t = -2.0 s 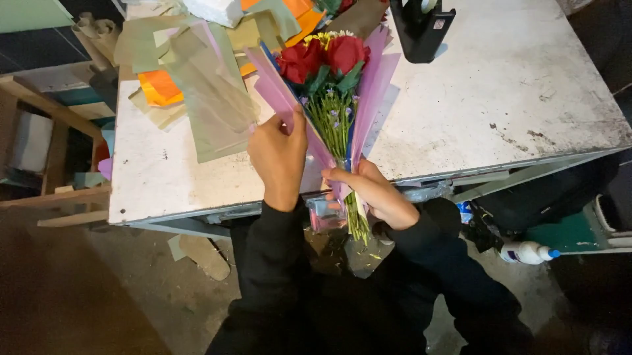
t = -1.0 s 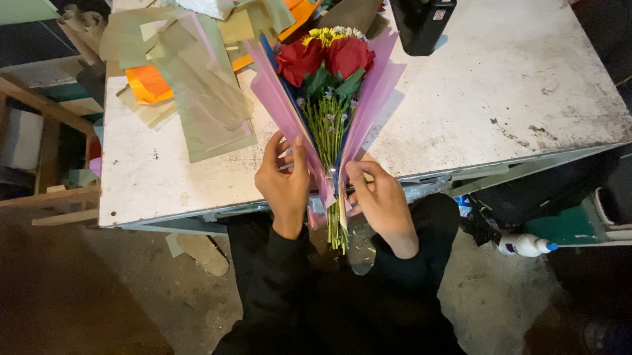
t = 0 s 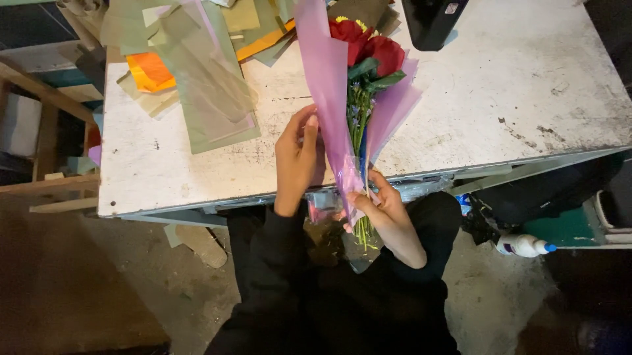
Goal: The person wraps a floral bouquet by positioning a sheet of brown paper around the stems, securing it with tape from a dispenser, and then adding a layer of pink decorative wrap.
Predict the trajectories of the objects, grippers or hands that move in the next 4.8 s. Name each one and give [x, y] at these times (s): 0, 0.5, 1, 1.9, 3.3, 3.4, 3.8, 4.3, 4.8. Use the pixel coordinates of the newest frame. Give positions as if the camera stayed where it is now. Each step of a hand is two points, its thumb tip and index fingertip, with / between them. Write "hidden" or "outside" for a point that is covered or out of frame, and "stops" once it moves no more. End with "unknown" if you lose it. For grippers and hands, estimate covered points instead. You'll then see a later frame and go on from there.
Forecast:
left hand: [311, 119]/[314, 105] [313, 96]/[316, 82] [312, 84]/[314, 53] [326, 87]/[324, 87] [317, 102]/[316, 96] [317, 99]/[316, 92] [304, 95]/[306, 93] [297, 69]/[305, 72] [317, 68]/[319, 72]

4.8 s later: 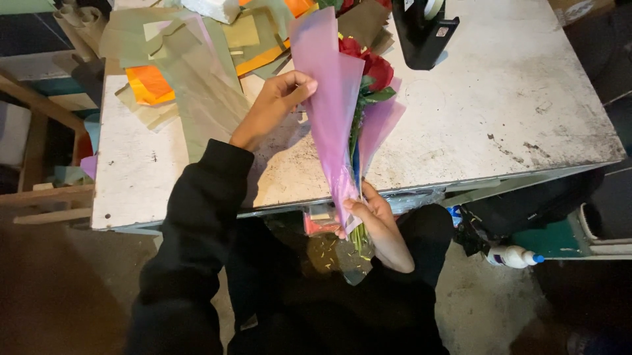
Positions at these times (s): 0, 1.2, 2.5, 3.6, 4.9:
flower bouquet in pink wrap: [351, 118] [333, 113] [335, 114] [343, 114] [343, 114]
left hand: [317, 86]/[319, 89] [299, 151]/[289, 148] [296, 120]/[286, 113] [204, 128]/[195, 118] [156, 66]/[171, 44]
right hand: [350, 201]/[344, 183] [321, 204]/[348, 180] [320, 206]/[346, 181] [368, 189]/[373, 176] [403, 171]/[399, 163]

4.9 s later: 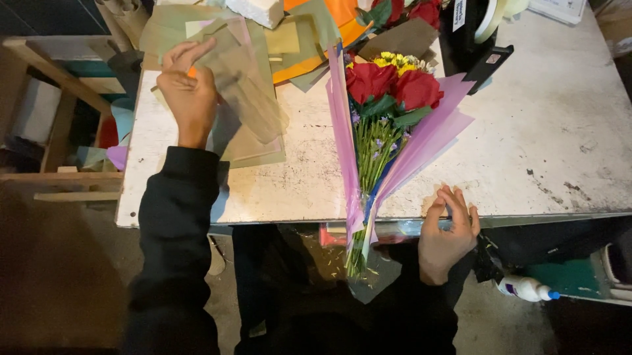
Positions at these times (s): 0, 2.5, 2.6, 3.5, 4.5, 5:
left hand: [201, 72]/[217, 50] outside/[378, 284] outside/[411, 318] outside/[420, 339] outside/[396, 354] [379, 337]/[362, 350]
right hand: [440, 203]/[437, 194] [420, 328]/[389, 334] [389, 320]/[393, 304] [443, 332]/outside outside/[391, 344] outside

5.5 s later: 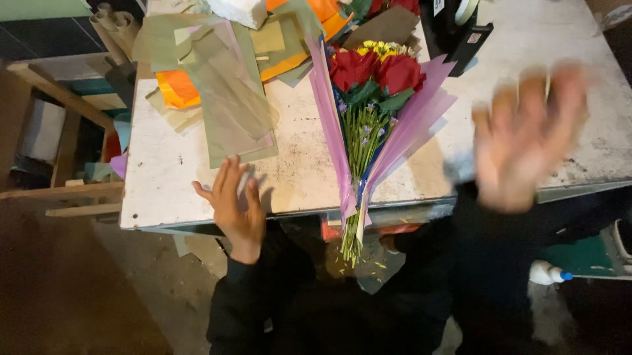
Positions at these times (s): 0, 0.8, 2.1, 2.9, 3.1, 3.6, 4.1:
folded brown paper sheet: [387, 27] [383, 28] hidden [381, 205] [411, 219] [414, 229] [420, 220]
left hand: [254, 182]/[245, 169] [249, 168]/[245, 159] [267, 185]/[272, 158] [341, 234]/[333, 211] [359, 246]/[347, 233] [369, 261]/[379, 244] [369, 268]/[385, 275]
right hand: [561, 86]/[549, 81] [388, 34]/[401, 17] unknown

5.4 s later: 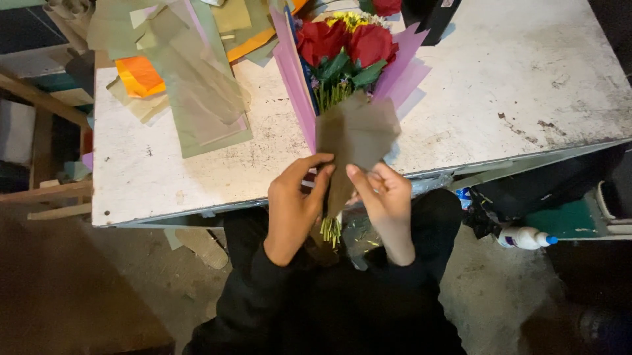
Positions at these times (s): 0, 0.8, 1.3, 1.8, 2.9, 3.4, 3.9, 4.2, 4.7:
folded brown paper sheet: [352, 140] [342, 125] stops
left hand: [328, 172]/[332, 160] [328, 152]/[325, 135] [333, 162]/[331, 137] [330, 169]/[331, 136] [332, 164]/[330, 136] stops
right hand: [350, 175]/[356, 188] [346, 152]/[356, 149] [355, 149]/[360, 149] [356, 150]/[360, 149] [355, 152]/[359, 151] [353, 158]/[356, 154] [350, 156]/[354, 155] [350, 157]/[353, 155] [355, 159]/[369, 149]

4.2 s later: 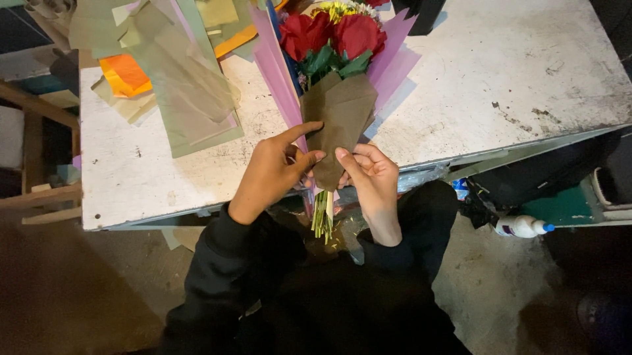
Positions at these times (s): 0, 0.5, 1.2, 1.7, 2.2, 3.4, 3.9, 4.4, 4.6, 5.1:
flower bouquet in pink wrap: [331, 89] [331, 89] [331, 89] [329, 88] [329, 90] [329, 91] [327, 90] [339, 79] [339, 70] [345, 60]
folded brown paper sheet: [336, 120] [334, 121] [335, 120] [331, 120] [329, 123] [338, 112] [333, 110] [356, 88] [370, 71] [384, 55]
left hand: [318, 155]/[320, 126] [318, 157]/[319, 127] [316, 159]/[318, 128] [312, 160]/[315, 127] [313, 163]/[316, 135] [318, 157]/[326, 160] [317, 156]/[321, 162] [376, 136]/[377, 141] [384, 115]/[402, 111] [401, 108]/[404, 101]
right hand: [340, 152]/[343, 149] [344, 153]/[358, 142] [334, 161]/[347, 150] [336, 162]/[339, 166] [336, 163]/[337, 167] [341, 171]/[340, 163] [316, 230]/[332, 196] [384, 208]/[379, 182] [424, 174]/[413, 148] [413, 133]/[419, 120]

